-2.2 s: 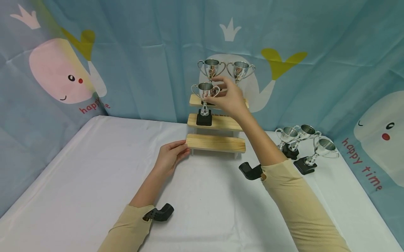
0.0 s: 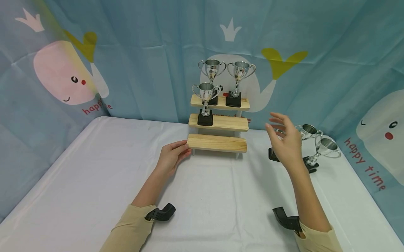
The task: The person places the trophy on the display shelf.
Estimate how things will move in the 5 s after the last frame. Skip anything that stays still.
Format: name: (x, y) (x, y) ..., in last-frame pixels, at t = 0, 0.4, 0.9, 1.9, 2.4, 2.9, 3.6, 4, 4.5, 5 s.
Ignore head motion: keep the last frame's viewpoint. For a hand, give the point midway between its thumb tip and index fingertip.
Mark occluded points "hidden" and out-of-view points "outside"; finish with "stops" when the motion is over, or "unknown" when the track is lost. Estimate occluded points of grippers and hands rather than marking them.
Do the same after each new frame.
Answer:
small silver trophy with black base: (278, 148) (278, 148) (278, 148) (278, 148) (282, 144) (282, 143) (276, 141) (272, 141) (271, 133) (270, 121)
right hand: (266, 119) (270, 122) (282, 122) (289, 128) (283, 131) (284, 131) (279, 129) (275, 128) (273, 121) (272, 106)

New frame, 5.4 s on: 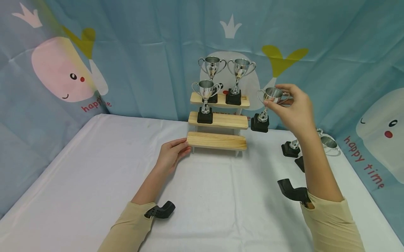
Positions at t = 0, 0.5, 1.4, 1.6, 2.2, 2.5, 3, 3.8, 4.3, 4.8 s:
small silver trophy with black base: (266, 109) (252, 104) (236, 104) stops
right hand: (267, 93) (251, 88) (234, 88) (234, 88) (234, 87) (238, 87) (255, 93) (277, 110) (289, 122) (306, 128)

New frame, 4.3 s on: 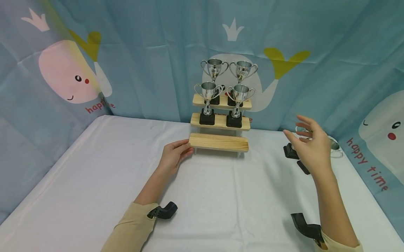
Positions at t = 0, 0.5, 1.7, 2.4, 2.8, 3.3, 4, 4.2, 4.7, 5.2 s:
small silver trophy with black base: (322, 155) (322, 155) (322, 155) (321, 156) (321, 156) (321, 154) (310, 151) (305, 152) (296, 149) (288, 142)
right hand: (291, 123) (308, 129) (336, 135) (331, 144) (330, 145) (330, 142) (316, 138) (312, 138) (301, 135) (292, 128)

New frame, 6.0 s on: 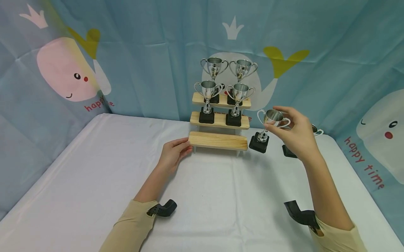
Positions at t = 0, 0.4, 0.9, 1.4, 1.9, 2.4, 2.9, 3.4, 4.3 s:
small silver trophy with black base: (266, 130) (251, 127) (230, 125) (216, 124) (208, 124) stops
right hand: (267, 116) (249, 112) (226, 111) (211, 110) (203, 110) (200, 111) (201, 111) (200, 111) (220, 118)

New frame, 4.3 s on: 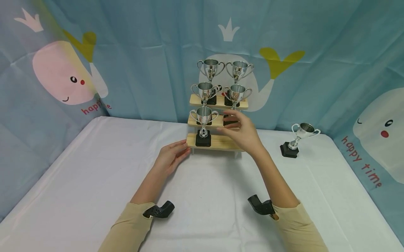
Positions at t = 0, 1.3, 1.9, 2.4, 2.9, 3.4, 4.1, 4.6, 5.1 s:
small silver trophy with black base: (298, 140) (298, 140) (298, 140) (298, 140) (298, 140) (297, 140) (295, 139) (287, 137) (278, 136)
right hand: (217, 120) (266, 119) (287, 116) (302, 116) (309, 121) (305, 126) (302, 126) (293, 124) (281, 123)

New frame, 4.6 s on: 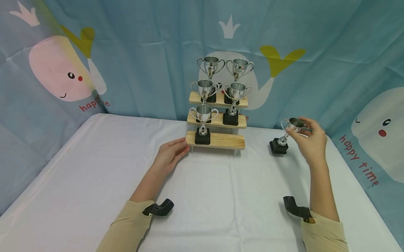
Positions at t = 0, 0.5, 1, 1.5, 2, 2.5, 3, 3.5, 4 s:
small silver trophy with black base: (287, 135) (278, 134) (271, 134) (266, 134) (260, 129) (249, 127) (239, 126) (233, 126) (232, 127)
right hand: (293, 122) (281, 122) (274, 122) (268, 121) (262, 116) (250, 113) (238, 111) (233, 112) (231, 113)

